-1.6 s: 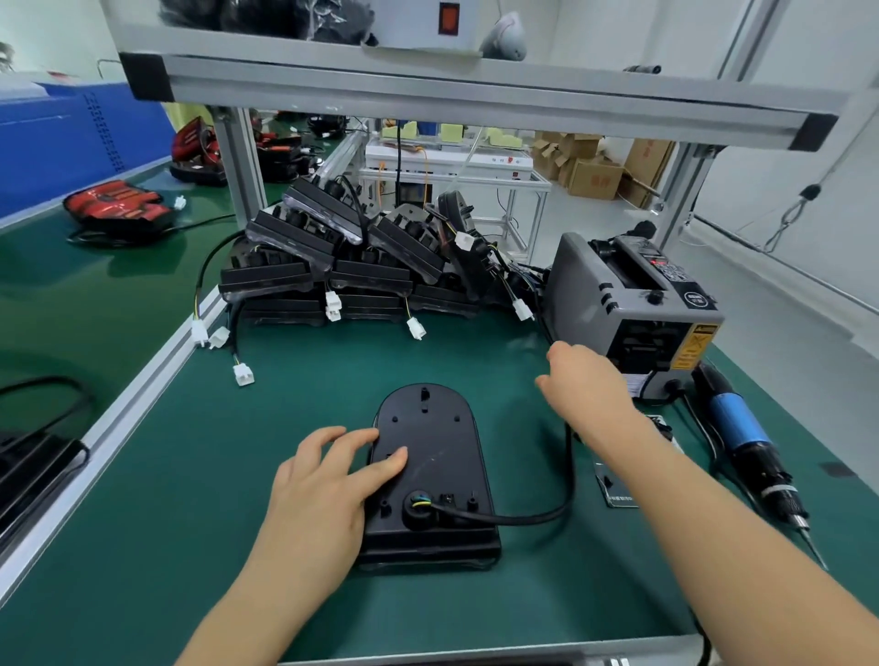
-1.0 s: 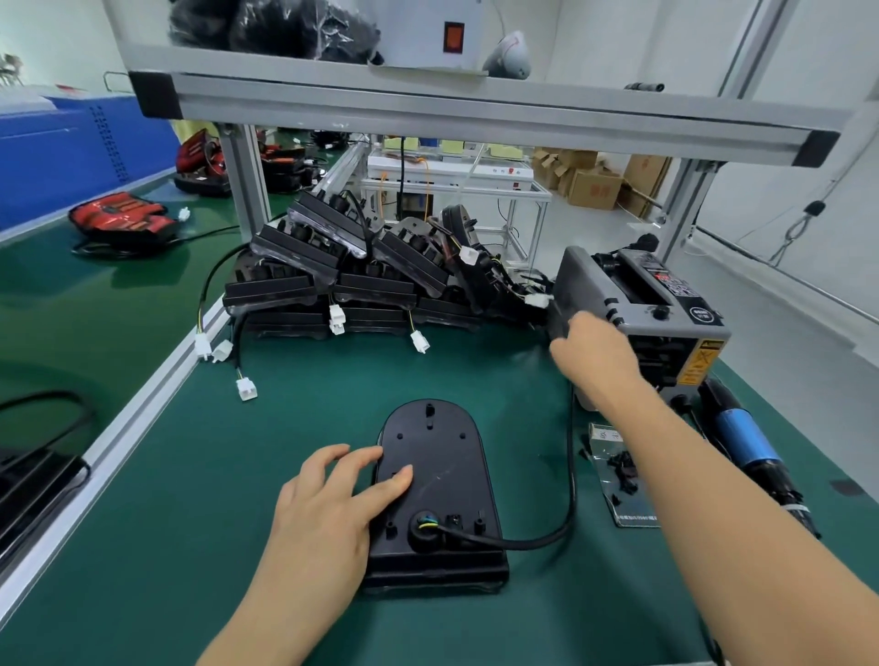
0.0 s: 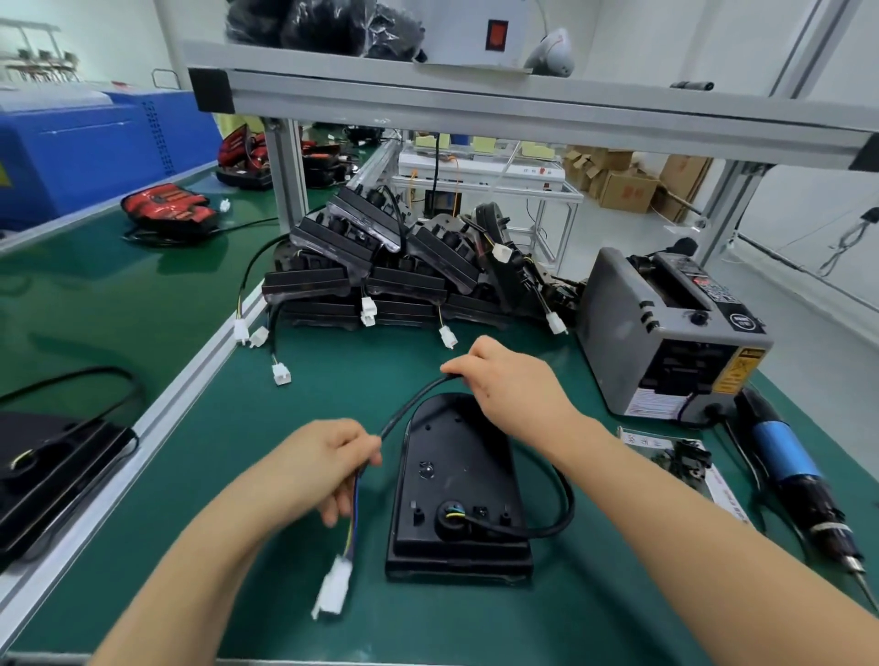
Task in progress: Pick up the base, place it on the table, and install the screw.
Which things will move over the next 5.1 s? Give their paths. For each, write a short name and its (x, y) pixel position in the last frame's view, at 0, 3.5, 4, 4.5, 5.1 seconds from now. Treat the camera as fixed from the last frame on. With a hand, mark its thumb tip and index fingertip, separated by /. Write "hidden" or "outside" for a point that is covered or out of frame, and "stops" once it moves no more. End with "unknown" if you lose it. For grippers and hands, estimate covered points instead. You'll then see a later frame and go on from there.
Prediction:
black plastic base with cable: (457, 483) (30, 386) (58, 384) (89, 382) (89, 382)
right hand: (466, 370)/(441, 359) (111, 389)/(104, 395) (416, 279)/(416, 301) (473, 276)/(519, 239) (475, 280)/(505, 252)

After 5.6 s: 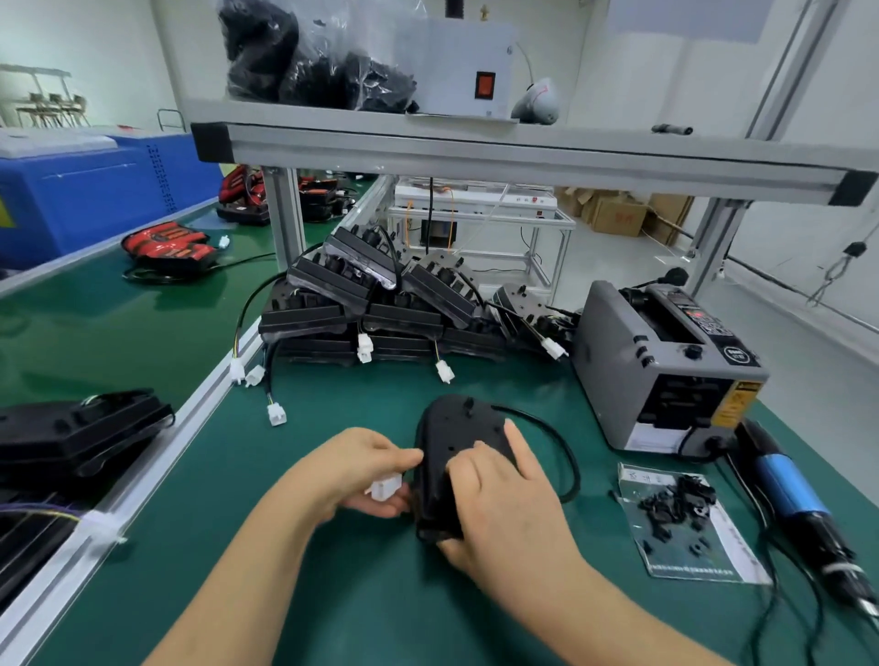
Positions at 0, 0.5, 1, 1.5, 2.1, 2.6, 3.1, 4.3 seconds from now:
black plastic base with cable: (460, 464) (447, 519) (459, 526) (468, 524) (475, 527) (475, 528) (463, 525) (462, 526)
small black cable clamp: hidden hidden hidden hidden (705, 542) (614, 542) (494, 573) (500, 561)
left hand: (421, 455)/(411, 477) (377, 467)/(385, 472) (430, 528)/(411, 466) (465, 592)/(482, 551) (462, 592)/(478, 538) (461, 547)/(477, 532) (474, 569)/(479, 569) (489, 569)/(501, 561)
right hand: (447, 569)/(466, 494) outside/(427, 576) (486, 599)/(478, 522) (493, 595)/(484, 522) (716, 542)/(695, 518) (617, 558)/(628, 567) (487, 582)/(516, 591) (497, 567)/(518, 576)

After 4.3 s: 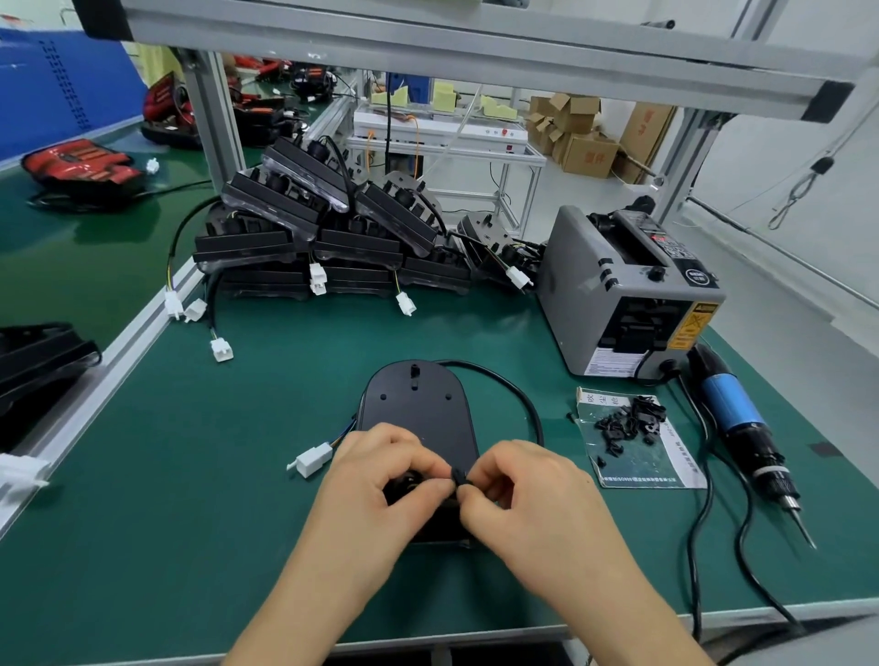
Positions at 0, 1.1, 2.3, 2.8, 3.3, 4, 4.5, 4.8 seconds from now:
small black cable clamp: (457, 479) (455, 503) (438, 487) (444, 483) (447, 473) stops
small black screw: hidden hidden hidden hidden hidden hidden (520, 407) (451, 458)
left hand: (446, 488)/(457, 479) (436, 503)/(438, 496) (422, 493)/(425, 495) (446, 478)/(442, 485) (442, 482)/(444, 494) (445, 483)/(444, 494) (444, 481)/(443, 498) (444, 476)/(446, 494)
right hand: (454, 485)/(474, 492) (462, 508)/(479, 521) (452, 482)/(456, 482) (449, 469)/(457, 478) (452, 485)/(453, 481) (576, 405)/(580, 406) (527, 410)/(513, 404) (451, 461)/(450, 455)

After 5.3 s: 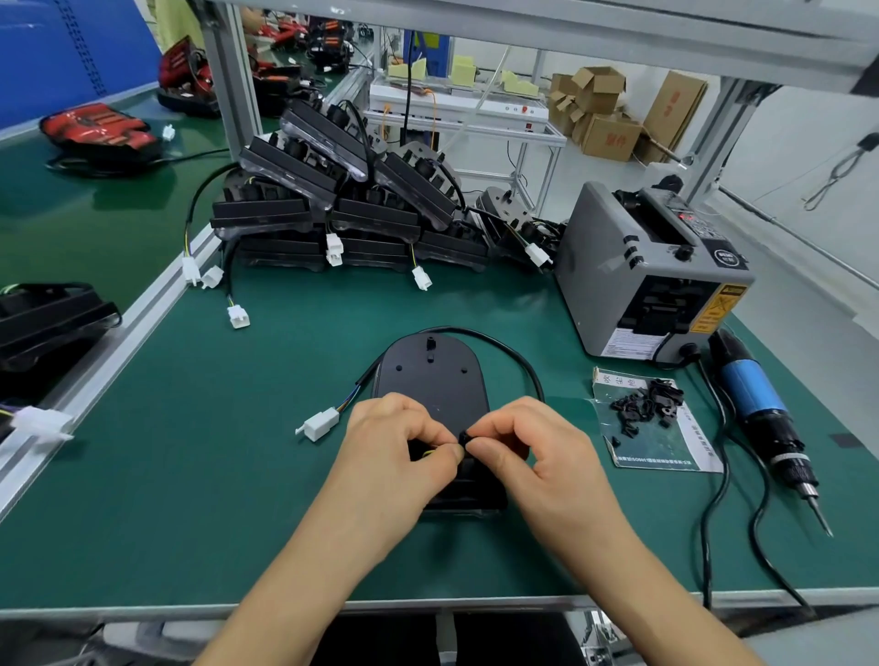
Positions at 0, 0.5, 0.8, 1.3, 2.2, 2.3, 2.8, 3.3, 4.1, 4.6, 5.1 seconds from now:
small black cable clamp: (463, 444) (459, 448) (455, 449) (451, 454) (449, 461) (450, 460) hidden hidden hidden (455, 453) (455, 454)
small black screw: (464, 437) (460, 441) (460, 444) (458, 446) (448, 450) (449, 448) hidden hidden hidden (455, 447) (455, 447)
left hand: (459, 446)/(462, 464) (457, 451)/(461, 463) (450, 452)/(459, 449) (431, 463)/(441, 457) (423, 466)/(442, 461) (426, 465)/(452, 456) (460, 469)/(450, 460) (444, 468)/(452, 463) stops
right hand: (470, 442)/(465, 444) (454, 440)/(476, 442) (455, 444)/(465, 445) (453, 446)/(462, 448) (439, 446)/(460, 435) (441, 445)/(459, 436) (446, 441)/(454, 433) (441, 438)/(451, 437) (428, 427)/(446, 439) (736, 372)/(766, 385) (718, 405)/(755, 399)

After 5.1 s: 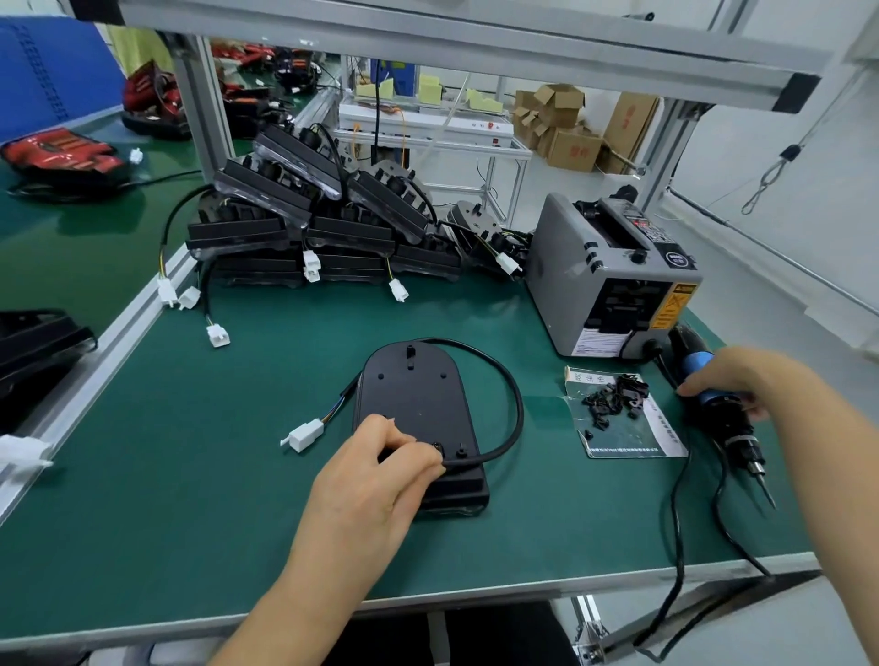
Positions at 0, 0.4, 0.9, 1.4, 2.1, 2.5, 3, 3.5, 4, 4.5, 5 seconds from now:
blue and black electric screwdriver: (717, 398) (750, 363) (594, 248) (490, 245) (456, 246) (429, 248) (458, 252) (466, 254) (476, 251) (655, 240) (738, 379)
left hand: (432, 461)/(429, 461) (431, 460)/(431, 463) (431, 460)/(432, 465) (433, 460)/(432, 459) (429, 457)/(429, 461) (427, 458)/(428, 460) (426, 461)/(428, 462) (428, 459)/(427, 461) (431, 457)/(427, 461) (434, 460)/(441, 438) (438, 460)/(441, 445)
right hand: (680, 396)/(713, 388) (723, 332)/(711, 351) (602, 199)/(571, 218) (472, 229)/(464, 233) (431, 239)/(426, 244) (390, 249)/(402, 255) (426, 243)/(439, 256) (428, 246)/(442, 256) (426, 246)/(448, 254) (649, 193)/(617, 227) (699, 355)/(723, 378)

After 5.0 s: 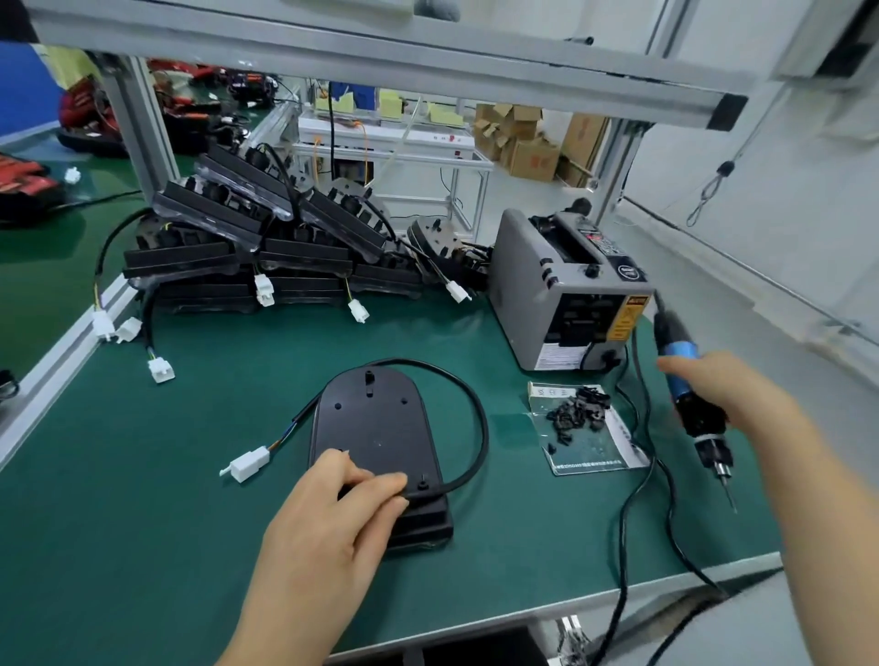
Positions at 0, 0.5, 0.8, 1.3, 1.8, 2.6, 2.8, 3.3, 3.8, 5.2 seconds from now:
blue and black electric screwdriver: (691, 389) (655, 405) (660, 406) (651, 404) stops
small piece of black tape: hidden hidden hidden hidden (592, 317) (432, 400) (372, 438) (335, 459) (337, 452) (342, 448)
left hand: (395, 498)/(400, 479) (395, 500)/(400, 477) (396, 499)/(401, 478) (397, 499)/(401, 479) (398, 494)/(399, 479) (365, 461)/(388, 449) (306, 436)/(328, 415) (305, 454)/(318, 422) (308, 450)/(320, 417) (270, 522)/(329, 448)
right hand: (655, 364)/(678, 385) (624, 383)/(671, 377) (630, 383)/(666, 383) (590, 321)/(592, 326) (586, 318)/(593, 322) (431, 394)/(439, 402) (372, 433)/(385, 433) (328, 450)/(344, 452) (339, 440)/(352, 446) (418, 427)/(388, 425)

